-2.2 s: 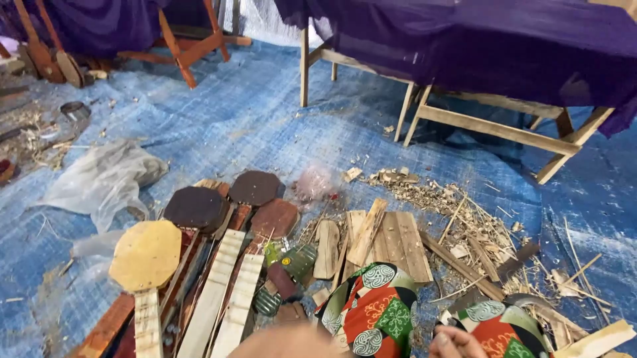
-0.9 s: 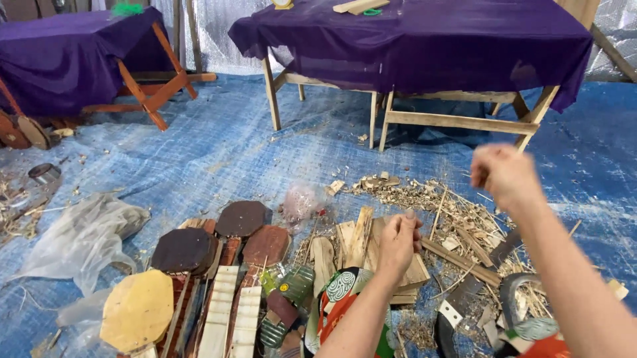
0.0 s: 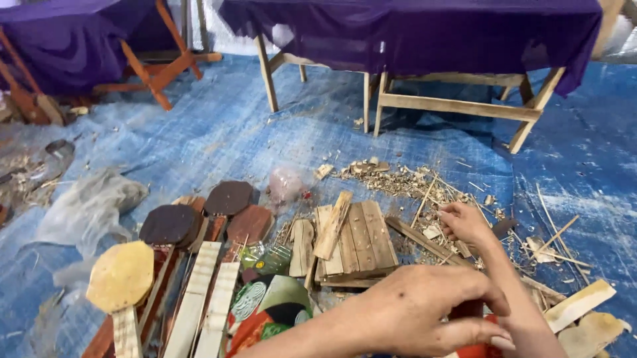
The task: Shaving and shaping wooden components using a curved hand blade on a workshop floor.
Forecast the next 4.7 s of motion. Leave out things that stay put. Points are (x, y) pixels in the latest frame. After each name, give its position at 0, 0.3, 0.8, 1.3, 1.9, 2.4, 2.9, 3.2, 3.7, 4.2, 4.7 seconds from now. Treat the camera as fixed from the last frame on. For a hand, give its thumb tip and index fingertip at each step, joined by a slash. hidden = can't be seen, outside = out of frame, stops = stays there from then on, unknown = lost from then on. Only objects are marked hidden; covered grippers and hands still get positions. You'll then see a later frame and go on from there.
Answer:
curved billhook blade with wooden handle: (455, 281) (455, 281) (455, 281) (455, 281) (455, 281) (484, 347) (505, 234) (525, 199) (353, 205) (441, 192) (463, 213)
left hand: (489, 327)/(491, 308) (373, 245)/(376, 239) (347, 242)/(349, 230) (336, 212)/(341, 211) (335, 213)/(334, 212) (337, 220)/(335, 218) (341, 225)/(342, 222) (302, 201)/(304, 201) (298, 207)/(299, 208) (307, 236)/(306, 231) (313, 237)/(311, 230)
right hand: (441, 214)/(438, 214) (470, 222)/(467, 223) (477, 227)/(476, 227) (495, 221)/(493, 218) (540, 348)/(536, 347) outside (481, 252)/(498, 228) (475, 152)/(477, 155) (358, 197)/(349, 182) (454, 173)/(440, 172) (463, 207)/(457, 202)

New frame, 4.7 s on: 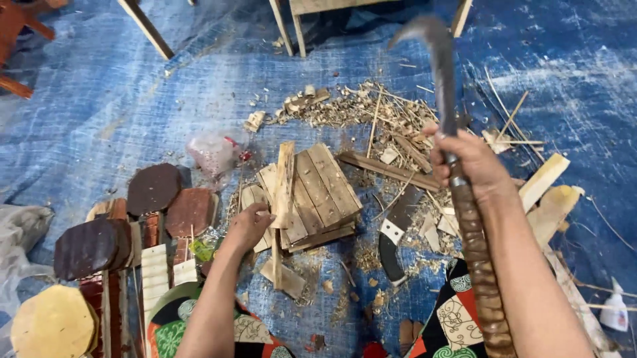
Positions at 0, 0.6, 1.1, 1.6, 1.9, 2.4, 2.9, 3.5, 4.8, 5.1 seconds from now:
curved billhook blade with wooden handle: (455, 169) (418, 187) (353, 219) (364, 229) (373, 221) (364, 237) (355, 238) (331, 249) (327, 253) (312, 258)
narrow pale wooden slat: (284, 186) (280, 168) (287, 176) (306, 153) (327, 159) (330, 175) (309, 180) (309, 174) (297, 168) (297, 162)
left hand: (271, 219)/(266, 209) (271, 186)/(262, 190) (231, 183)/(236, 182) (255, 189)/(257, 185) (276, 194)/(275, 177) (296, 214)/(308, 191) (268, 214)/(288, 195) (271, 203)/(289, 192) (263, 195)/(278, 196) (259, 186)/(271, 197)
right hand: (438, 135)/(428, 129) (392, 166)/(390, 162) (350, 182)/(349, 200) (363, 173)/(354, 170) (360, 183)/(354, 158) (350, 204)/(350, 165) (340, 203)/(336, 166) (325, 215)/(316, 186) (317, 232)/(303, 226) (309, 238)/(301, 238)

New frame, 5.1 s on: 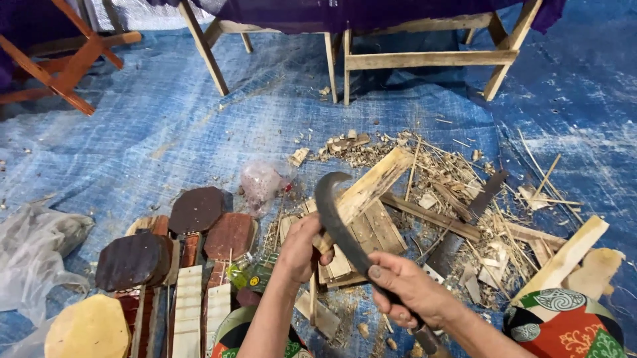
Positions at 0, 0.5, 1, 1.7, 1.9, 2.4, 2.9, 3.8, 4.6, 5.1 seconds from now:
curved billhook blade with wooden handle: (383, 283) (405, 266) (404, 263) (417, 250) (377, 273) (373, 278) (400, 259) (393, 273) (430, 244) (447, 248)
narrow pale wooden slat: (364, 196) (365, 207) (367, 206) (362, 206) (368, 197) (364, 199) (363, 204) (368, 202) (351, 214) (375, 237)
left hand: (328, 213)/(337, 224) (326, 221)/(341, 229) (326, 223)/(340, 228) (323, 221)/(338, 221) (320, 215)/(334, 222) (319, 218)/(333, 222) (325, 220)/(341, 218) (329, 220)/(327, 242) (306, 234)/(318, 228) (347, 268)/(346, 269)
right hand: (372, 267)/(362, 267) (390, 251)/(383, 249) (394, 247)/(386, 248) (408, 233)/(400, 238) (383, 262)/(377, 268) (382, 265)/(373, 271) (396, 247)/(385, 250) (383, 259)/(373, 258) (413, 220)/(406, 227) (435, 215)/(414, 189)

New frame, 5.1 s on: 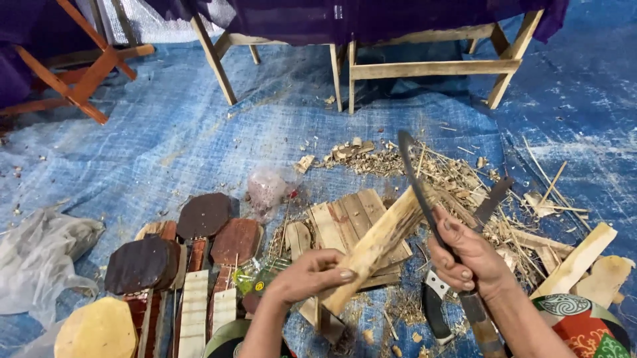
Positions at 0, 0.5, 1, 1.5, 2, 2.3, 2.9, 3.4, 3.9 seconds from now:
curved billhook blade with wooden handle: (450, 254) (417, 263) (403, 279) (383, 292) (403, 281) (403, 280) (436, 263) (388, 287) (385, 293)
narrow pale wooden slat: (378, 244) (358, 246) (363, 251) (362, 243) (346, 258) (344, 264) (383, 230) (381, 217) (380, 220)
left hand: (350, 273)/(350, 275) (377, 255)/(378, 242) (363, 255)/(375, 235) (360, 256)/(364, 252) (356, 257)/(367, 239) (363, 248)/(359, 224) (345, 244)/(348, 264) (331, 235)/(332, 253) (331, 236)/(334, 256)
right hand: (437, 221)/(416, 196) (417, 249)/(393, 216) (397, 266)/(382, 224) (380, 282)/(374, 235) (397, 266)/(381, 230) (396, 267)/(382, 224) (416, 236)/(397, 215) (378, 273)/(368, 249) (375, 276)/(363, 253)

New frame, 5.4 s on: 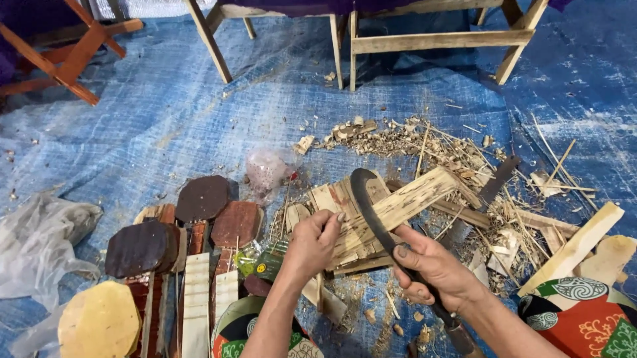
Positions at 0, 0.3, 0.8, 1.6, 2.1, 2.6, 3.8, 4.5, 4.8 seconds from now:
curved billhook blade with wooden handle: (410, 268) (415, 263) (400, 274) (419, 257) (390, 278) (455, 243) (420, 262) (477, 257) (485, 249)
narrow pale wooden slat: (393, 211) (395, 210) (385, 220) (374, 227) (377, 216) (379, 233) (379, 220) (282, 198) (268, 220)
left hand: (340, 217)/(335, 238) (360, 247)/(360, 245) (357, 242)/(374, 234) (347, 244)/(360, 242) (352, 237)/(362, 238) (353, 247)/(369, 246) (344, 229)/(351, 225) (270, 214)/(272, 210) (255, 253)/(254, 239)
right hand: (398, 249)/(379, 229) (403, 246)/(385, 219) (393, 268)/(382, 232) (399, 243)/(392, 218) (381, 263)/(365, 240) (428, 210)/(417, 195) (395, 231)/(398, 211) (448, 205)/(440, 189) (457, 201)/(450, 190)

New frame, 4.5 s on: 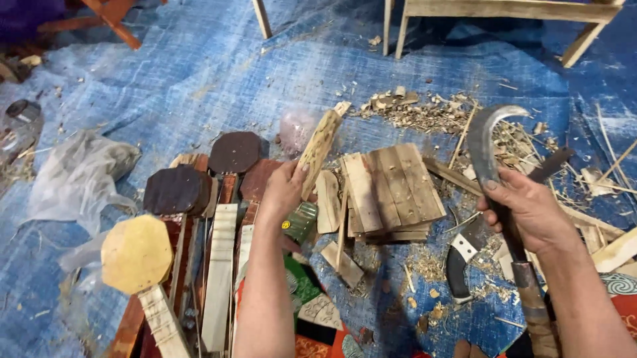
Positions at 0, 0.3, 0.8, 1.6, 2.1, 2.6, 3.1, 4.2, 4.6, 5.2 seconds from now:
curved billhook blade with wooden handle: (513, 239) (521, 233) (509, 234) (469, 234) (435, 235) (454, 278) (454, 278) (454, 278) (454, 278) (437, 260)
narrow pale wooden slat: (317, 154) (298, 178) (305, 305) hidden hidden (378, 292) stops
wide rounded wooden board with a knot: (327, 201) (327, 201) (327, 201) (327, 188) (298, 168) (488, 128) (460, 198) (429, 203) (439, 199) (382, 162)
left hand: (301, 171)/(302, 168) (281, 208)/(281, 195) (298, 270)/(302, 274) (330, 225)/(320, 230) (278, 199)/(274, 193) (374, 160)/(385, 155) (407, 191)/(404, 164) (388, 172)/(386, 171) (398, 178)/(394, 166) (337, 172)/(330, 160)
right hand: (489, 183)/(482, 166) (499, 180)/(492, 168) (488, 195)/(482, 188) (447, 208)/(440, 199) (416, 209)/(426, 201) (479, 164)/(487, 109) (442, 188)/(443, 196) (410, 217)/(409, 211) (409, 225)/(409, 218) (422, 257)/(426, 222)

